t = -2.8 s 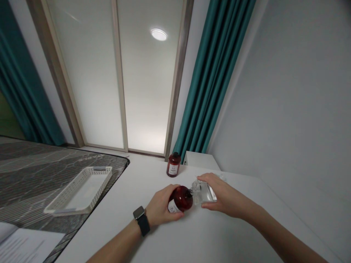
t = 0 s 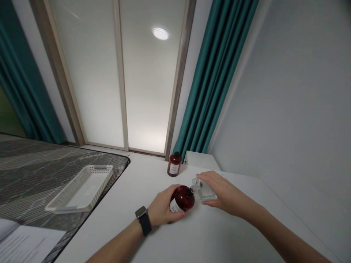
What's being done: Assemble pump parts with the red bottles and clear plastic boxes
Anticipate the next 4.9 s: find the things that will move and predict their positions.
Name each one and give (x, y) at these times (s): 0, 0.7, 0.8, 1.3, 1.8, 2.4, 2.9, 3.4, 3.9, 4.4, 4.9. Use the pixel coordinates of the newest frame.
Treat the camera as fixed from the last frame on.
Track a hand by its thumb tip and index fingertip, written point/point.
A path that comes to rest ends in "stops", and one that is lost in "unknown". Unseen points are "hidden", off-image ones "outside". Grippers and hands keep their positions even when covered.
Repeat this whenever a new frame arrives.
right hand: (206, 202)/(194, 179) (207, 201)/(195, 179) (207, 201)/(195, 179) (206, 199)/(195, 179) (207, 197)/(194, 179) (207, 194)/(193, 177) (206, 196)/(193, 178) (205, 196)/(191, 175) (205, 193)/(191, 174) stops

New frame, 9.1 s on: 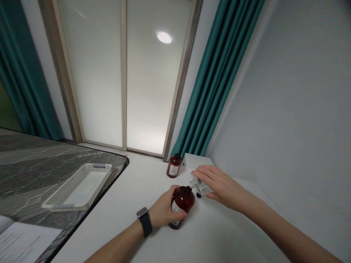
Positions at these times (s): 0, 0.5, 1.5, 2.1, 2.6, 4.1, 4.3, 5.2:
right hand: (206, 192)/(191, 175) (205, 191)/(191, 176) (206, 190)/(191, 176) (204, 190)/(189, 176) (205, 190)/(189, 175) (202, 187)/(189, 180) (201, 186)/(188, 181) (206, 194)/(193, 178)

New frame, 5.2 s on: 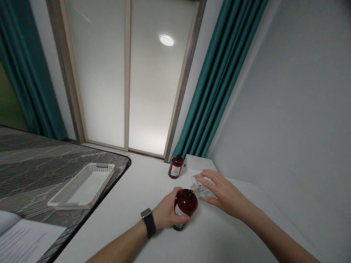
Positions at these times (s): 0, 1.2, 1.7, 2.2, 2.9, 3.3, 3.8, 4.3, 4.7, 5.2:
red bottle with white label: (184, 207) (185, 212) (185, 210) (183, 205) (183, 202) stops
clear square plastic container: (204, 188) (210, 196) (210, 193) (206, 192) (204, 187) (201, 184) (199, 182) (197, 182) (196, 181) (194, 179)
left hand: (187, 220)/(186, 193) (188, 234)/(189, 203) (191, 221)/(188, 198) (189, 216)/(186, 193) (188, 212)/(185, 190) (189, 213)/(185, 190) (189, 213)/(185, 190) (188, 212)/(184, 189) stops
right hand: (207, 195)/(195, 179) (210, 204)/(212, 183) (209, 203)/(207, 179) (206, 201)/(200, 178) (206, 195)/(194, 177) (206, 193)/(192, 177) (205, 190)/(189, 177) (206, 187)/(188, 178) (205, 186)/(186, 178) (204, 184)/(184, 177)

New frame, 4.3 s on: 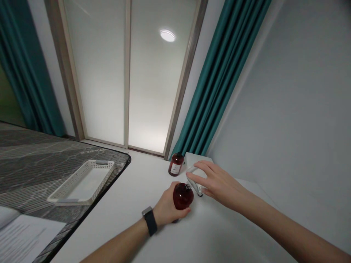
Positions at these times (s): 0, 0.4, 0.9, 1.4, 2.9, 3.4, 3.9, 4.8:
clear square plastic container: (198, 180) (197, 179) (195, 177) (193, 176) (187, 172) (200, 180) (195, 179) (189, 172)
left hand: (188, 209)/(185, 187) (188, 209)/(184, 186) (188, 207)/(183, 186) (188, 206)/(183, 184) (187, 202)/(181, 181) (187, 208)/(183, 185) (189, 218)/(188, 191) (186, 179)/(186, 161)
right hand: (206, 184)/(188, 176) (206, 184)/(187, 176) (205, 182)/(184, 174) (204, 179)/(183, 173) (195, 175)/(175, 172) (202, 187)/(196, 169) (193, 182)/(201, 172) (192, 185)/(196, 168)

